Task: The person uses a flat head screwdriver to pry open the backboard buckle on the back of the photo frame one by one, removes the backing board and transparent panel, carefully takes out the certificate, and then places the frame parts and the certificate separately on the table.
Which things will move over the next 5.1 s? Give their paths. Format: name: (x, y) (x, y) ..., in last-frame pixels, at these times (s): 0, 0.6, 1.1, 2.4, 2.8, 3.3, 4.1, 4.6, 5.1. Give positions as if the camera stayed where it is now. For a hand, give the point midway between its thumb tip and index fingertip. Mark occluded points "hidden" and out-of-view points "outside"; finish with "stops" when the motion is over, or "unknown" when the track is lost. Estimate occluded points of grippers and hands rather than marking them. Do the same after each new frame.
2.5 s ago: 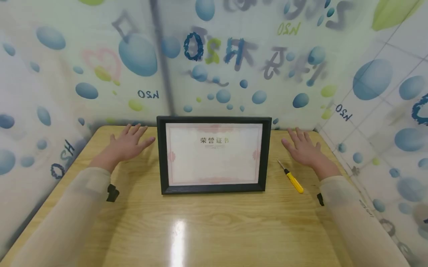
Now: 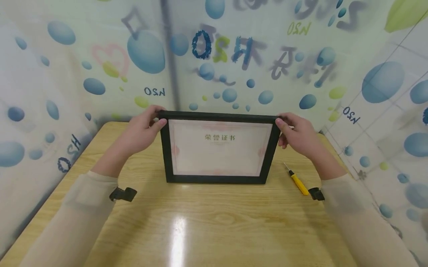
black photo frame: (219, 148) (220, 144) (217, 163) (221, 166) stops
yellow-handled screwdriver: (296, 179) (296, 179) (296, 179) (296, 179) (296, 179) (294, 174) (295, 177) (286, 125) (222, 145)
left hand: (162, 116) (161, 135) (172, 178) (174, 183) stops
right hand: (271, 119) (276, 138) (263, 179) (260, 184) (260, 183) (281, 175) (297, 183) (284, 123) (220, 135)

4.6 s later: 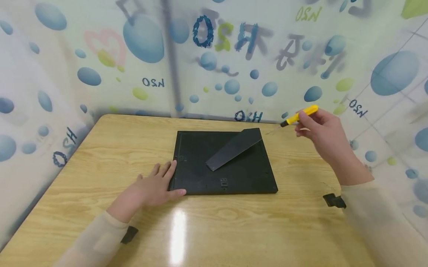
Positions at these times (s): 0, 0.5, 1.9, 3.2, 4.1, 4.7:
yellow-handled screwdriver: (293, 119) (225, 140) (209, 159) (208, 158) (209, 159) (205, 161)
right hand: (291, 117) (222, 130) (202, 147) (199, 146) (202, 146) (196, 149)

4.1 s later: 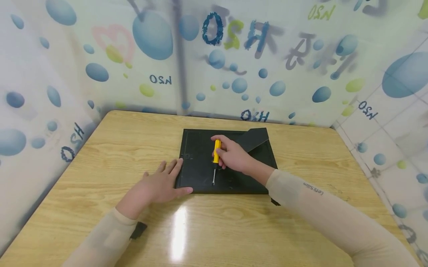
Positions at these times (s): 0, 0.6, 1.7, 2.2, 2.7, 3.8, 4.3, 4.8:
yellow-handled screwdriver: (216, 158) (213, 160) (215, 165) (219, 161) (213, 169) (260, 155) (263, 158) (262, 161)
right hand: (209, 145) (204, 148) (206, 155) (212, 149) (206, 159) (253, 139) (257, 144) (256, 148)

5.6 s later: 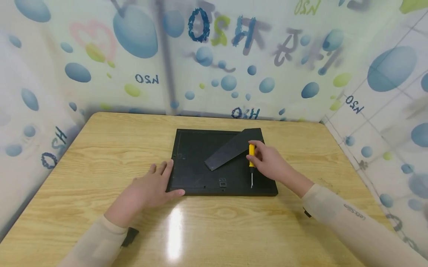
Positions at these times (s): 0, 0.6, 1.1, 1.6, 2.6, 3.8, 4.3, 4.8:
yellow-handled screwdriver: (251, 162) (253, 164) (255, 168) (261, 176) (264, 166) (235, 141) (214, 150) (209, 154)
right hand: (244, 150) (245, 151) (249, 160) (259, 170) (261, 159) (232, 144) (210, 157) (203, 162)

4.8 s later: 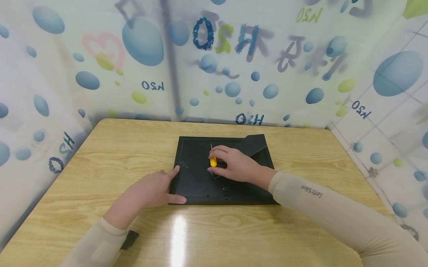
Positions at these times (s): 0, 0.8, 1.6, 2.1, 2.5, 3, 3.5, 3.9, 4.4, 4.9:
yellow-handled screwdriver: (213, 159) (211, 160) (208, 160) (209, 159) (210, 142) (211, 129) (212, 126) (213, 124) (229, 120) (252, 137)
right hand: (207, 167) (205, 170) (202, 171) (202, 169) (203, 146) (205, 134) (207, 126) (207, 125) (224, 118) (243, 127)

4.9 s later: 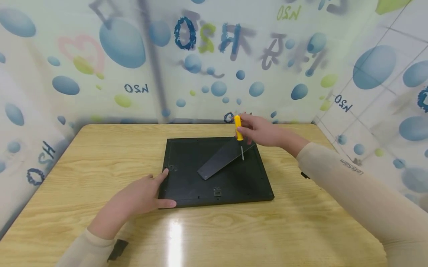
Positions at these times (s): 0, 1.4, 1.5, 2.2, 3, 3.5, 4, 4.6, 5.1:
yellow-handled screwdriver: (239, 135) (239, 172) (239, 173) (238, 177) (243, 171) (252, 165) (246, 169) (258, 163) (267, 161)
right hand: (229, 126) (228, 171) (228, 172) (226, 178) (235, 173) (245, 166) (239, 168) (252, 163) (261, 160)

